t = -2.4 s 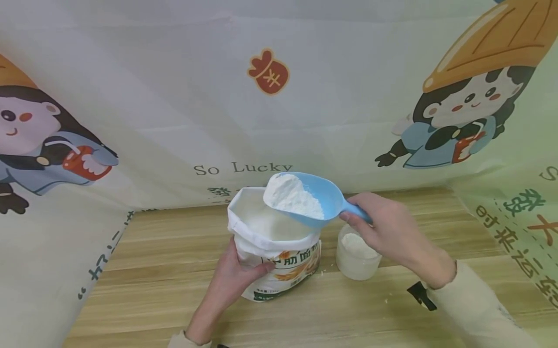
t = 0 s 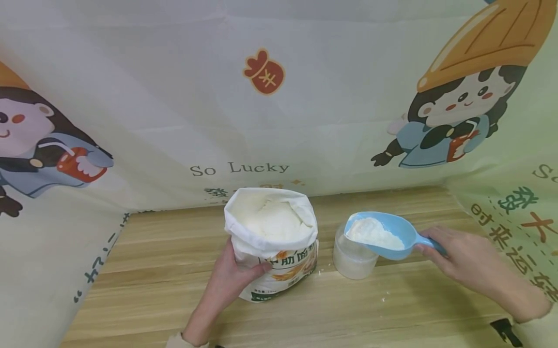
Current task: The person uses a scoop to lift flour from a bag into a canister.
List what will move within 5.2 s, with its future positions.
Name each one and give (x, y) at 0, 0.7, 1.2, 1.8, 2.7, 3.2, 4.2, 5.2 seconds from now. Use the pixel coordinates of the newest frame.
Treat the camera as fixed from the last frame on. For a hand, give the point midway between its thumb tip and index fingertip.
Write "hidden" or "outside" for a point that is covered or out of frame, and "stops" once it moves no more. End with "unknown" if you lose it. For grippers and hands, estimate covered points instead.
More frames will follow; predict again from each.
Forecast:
light blue plastic scoop: (390, 236) (397, 239) (399, 238) (399, 235) (395, 233) (390, 232) (384, 228) (379, 215)
right hand: (400, 239) (406, 240) (409, 235) (406, 233) (398, 230) (391, 225) (396, 215) (394, 222)

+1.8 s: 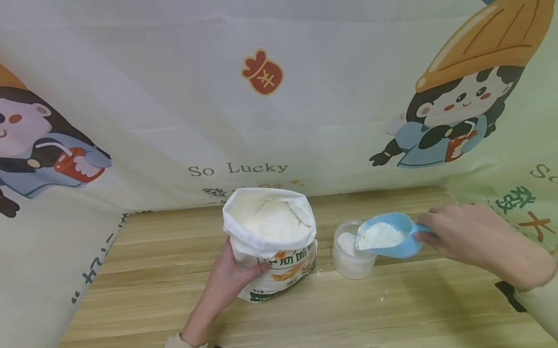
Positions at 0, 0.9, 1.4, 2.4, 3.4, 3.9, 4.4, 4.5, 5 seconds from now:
light blue plastic scoop: (398, 235) (393, 233) (389, 232) (383, 228) (378, 215) (337, 202) (306, 203) (303, 202) (296, 206)
right hand: (404, 233) (396, 229) (390, 225) (395, 215) (393, 222) (356, 213) (330, 208) (326, 206) (315, 199)

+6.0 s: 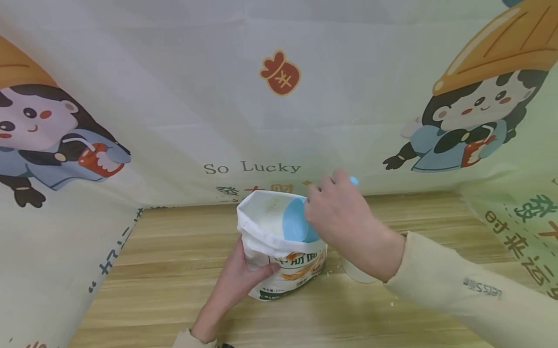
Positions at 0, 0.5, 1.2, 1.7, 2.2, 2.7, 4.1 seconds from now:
light blue plastic scoop: (299, 219) (289, 222) (284, 225) (284, 225) (284, 224) (286, 223) (286, 215)
right hand: (317, 210) (307, 216) (297, 214) (294, 222) (298, 226) (300, 226) (303, 221)

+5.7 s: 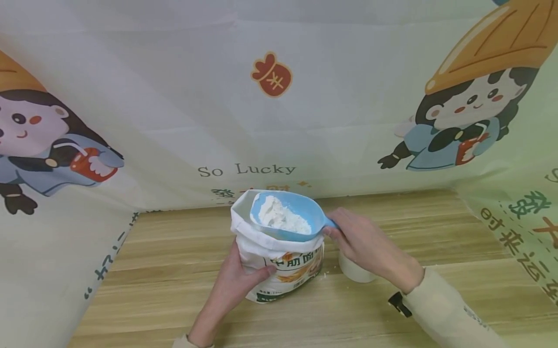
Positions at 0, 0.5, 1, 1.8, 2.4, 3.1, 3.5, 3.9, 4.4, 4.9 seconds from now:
light blue plastic scoop: (295, 216) (303, 206) (317, 201) (359, 206) (381, 223) (405, 235) (406, 238) (406, 238) (401, 235) (396, 233)
right hand: (314, 224) (322, 216) (334, 212) (371, 218) (391, 228) (414, 235) (418, 238) (418, 235) (411, 231) (403, 228)

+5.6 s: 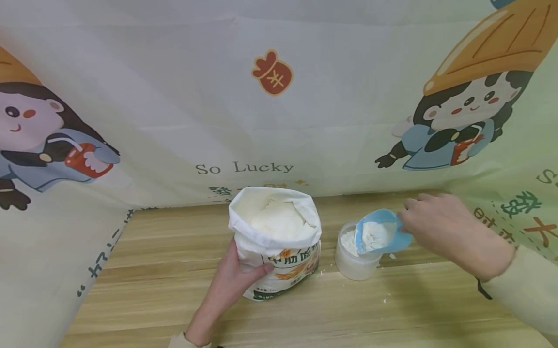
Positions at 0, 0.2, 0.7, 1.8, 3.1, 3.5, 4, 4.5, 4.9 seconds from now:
light blue plastic scoop: (388, 231) (386, 231) (385, 230) (383, 227) (385, 223) (386, 223) (394, 227) (404, 225) (422, 232)
right hand: (389, 225) (389, 226) (395, 220) (393, 221) (398, 218) (402, 218) (407, 231) (413, 234) (428, 246)

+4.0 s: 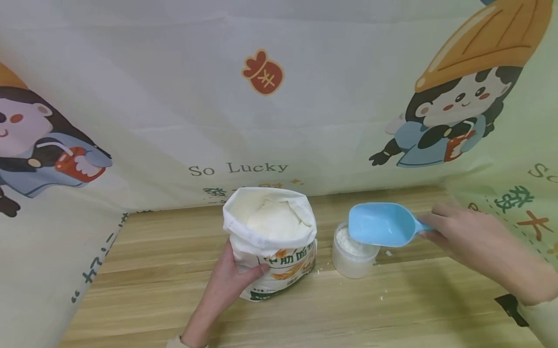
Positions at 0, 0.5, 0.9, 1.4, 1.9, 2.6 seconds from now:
light blue plastic scoop: (389, 224) (399, 222) (418, 228) (417, 238) (414, 240) (414, 242)
right hand: (402, 228) (408, 230) (424, 242) (419, 250) (417, 253) (413, 262)

